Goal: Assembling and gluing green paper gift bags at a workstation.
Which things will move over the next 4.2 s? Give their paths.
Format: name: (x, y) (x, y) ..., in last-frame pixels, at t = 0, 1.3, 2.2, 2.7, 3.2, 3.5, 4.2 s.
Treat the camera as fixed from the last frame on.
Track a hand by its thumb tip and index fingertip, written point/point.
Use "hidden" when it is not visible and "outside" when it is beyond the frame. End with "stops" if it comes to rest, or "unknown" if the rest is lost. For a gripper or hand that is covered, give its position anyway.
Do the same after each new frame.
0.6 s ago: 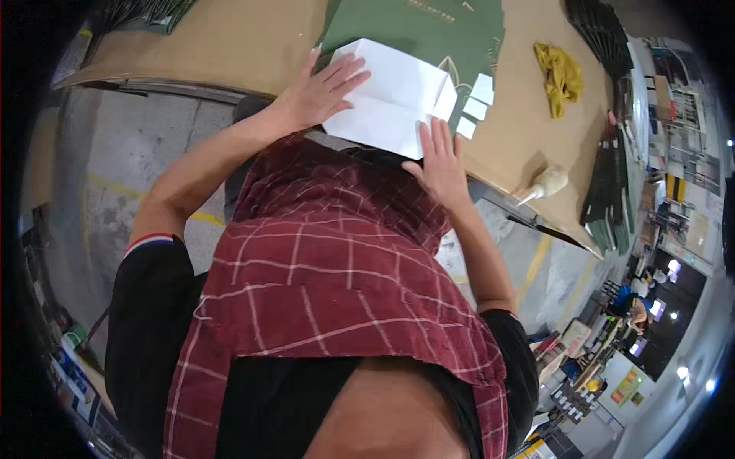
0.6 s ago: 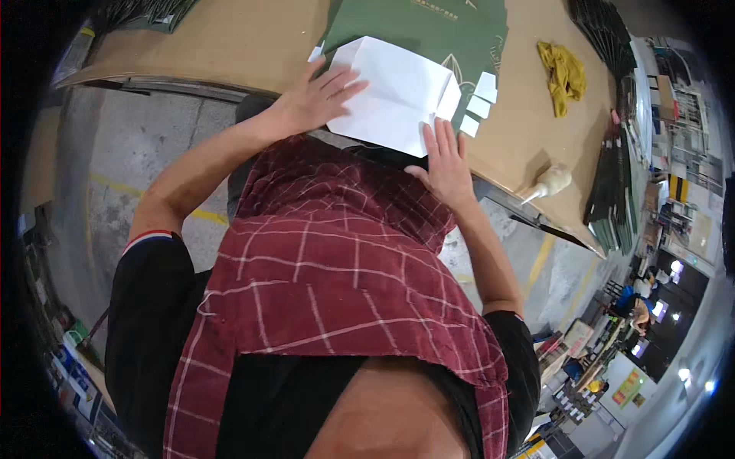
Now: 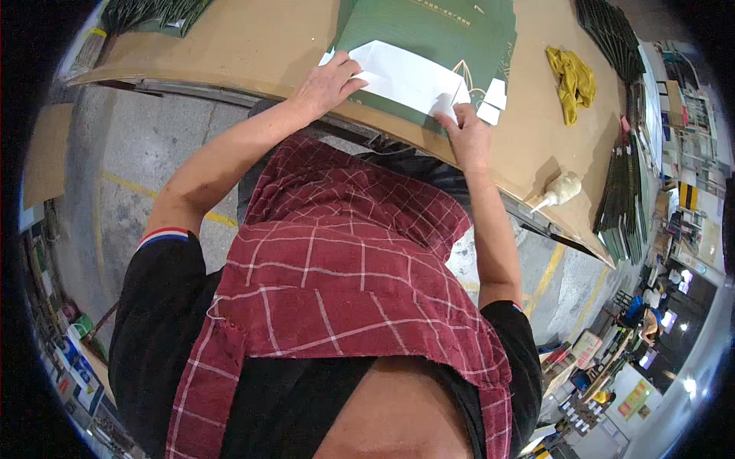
green paper bag with white bottom flaps: (411, 67) (419, 69) (412, 64) (410, 66) (411, 66) (413, 65) (414, 48)
white plastic glue bottle: (562, 189) (565, 184) (442, 37) (432, 36) (436, 39) (441, 41) (403, 66)
left hand: (364, 80)/(359, 69) (357, 52)/(366, 44) (357, 59)/(379, 44) (357, 58)/(381, 43) (356, 58)/(380, 44) (356, 57)/(379, 44) (360, 55)/(385, 40)
right hand: (439, 115)/(456, 112) (553, 174)/(581, 185) (420, 53)/(449, 34) (410, 50)/(435, 34) (410, 50)/(436, 36) (419, 48)/(444, 38) (388, 78)/(406, 61)

